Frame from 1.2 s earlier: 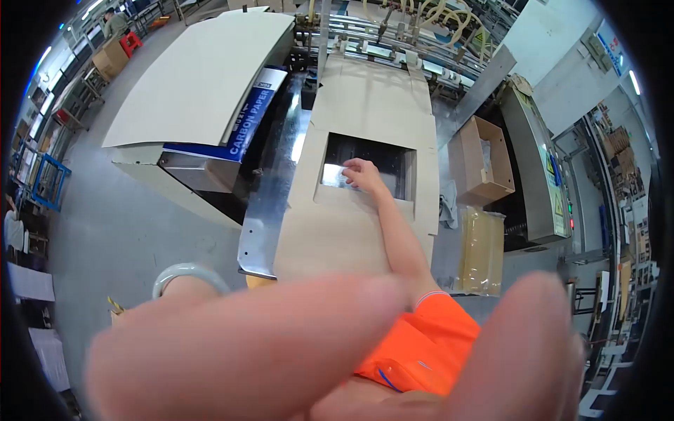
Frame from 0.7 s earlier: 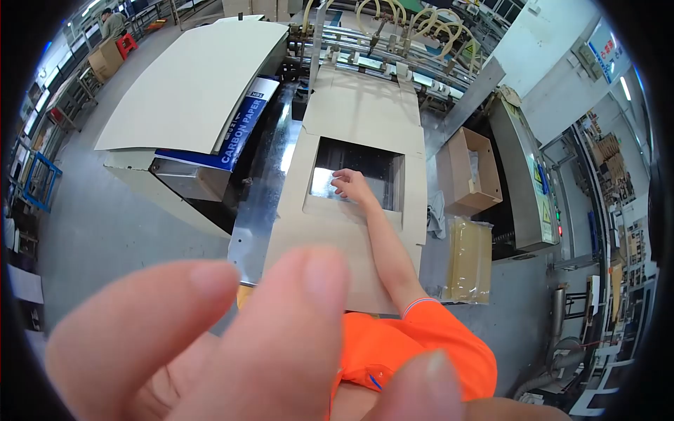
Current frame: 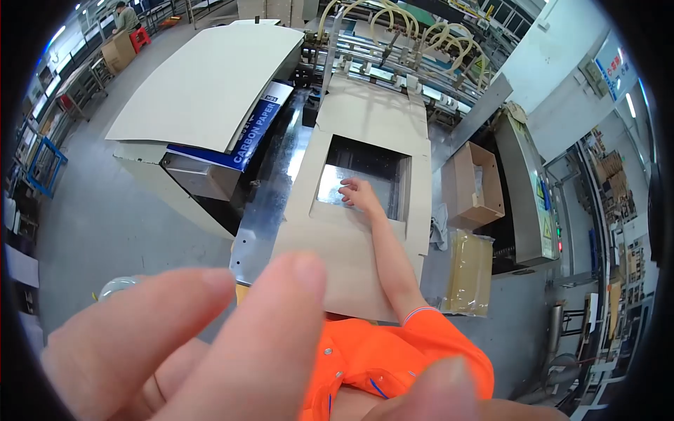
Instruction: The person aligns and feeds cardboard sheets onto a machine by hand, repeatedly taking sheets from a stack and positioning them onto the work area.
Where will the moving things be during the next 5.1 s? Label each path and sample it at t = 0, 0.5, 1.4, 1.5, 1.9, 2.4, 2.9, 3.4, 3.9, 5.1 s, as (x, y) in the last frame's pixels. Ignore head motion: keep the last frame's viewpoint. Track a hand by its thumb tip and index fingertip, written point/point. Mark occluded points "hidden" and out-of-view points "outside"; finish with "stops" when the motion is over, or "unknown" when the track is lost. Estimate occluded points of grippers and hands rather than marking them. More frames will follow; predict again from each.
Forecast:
large plain cardboard sheet: (209, 82) (209, 82) (184, 95) (185, 94) (187, 103) (198, 103) (196, 108) (194, 109) (185, 117) (290, 94)
left hand: (307, 200)/(314, 183) (243, 221)/(242, 201) (180, 255)/(165, 238) (179, 254)/(164, 239) (165, 257)/(148, 243) (160, 253)/(141, 237) (142, 256)/(121, 243) (131, 259)/(109, 246) (112, 285)/(89, 277) (126, 202)/(104, 178)
right hand: (341, 191)/(340, 185) (332, 166)/(333, 170) (231, 123)/(243, 136) (236, 121)/(246, 133) (255, 130)/(264, 138) (272, 127)/(276, 137) (263, 117)/(264, 126) (263, 113)/(265, 122) (253, 119)/(255, 123) (432, 58)/(439, 60)

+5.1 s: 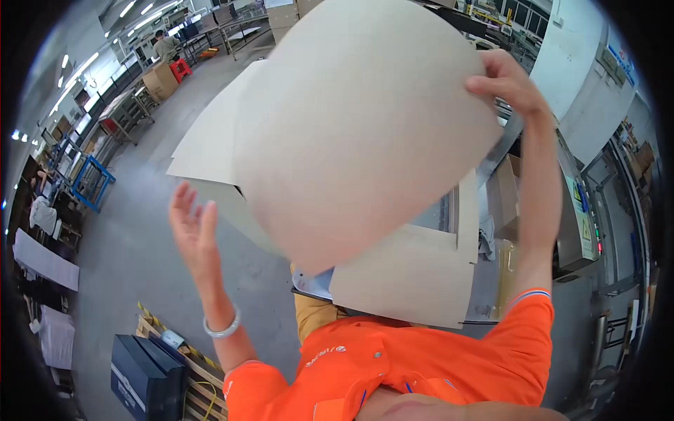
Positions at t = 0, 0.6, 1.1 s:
large plain cardboard sheet: (363, 121) (417, 156) (435, 204)
left hand: (211, 207)/(188, 186) (325, 226)/(332, 218) (364, 250)/(366, 252)
right hand: (465, 84)/(471, 84) (550, 148)/(559, 145) (522, 160)/(530, 156)

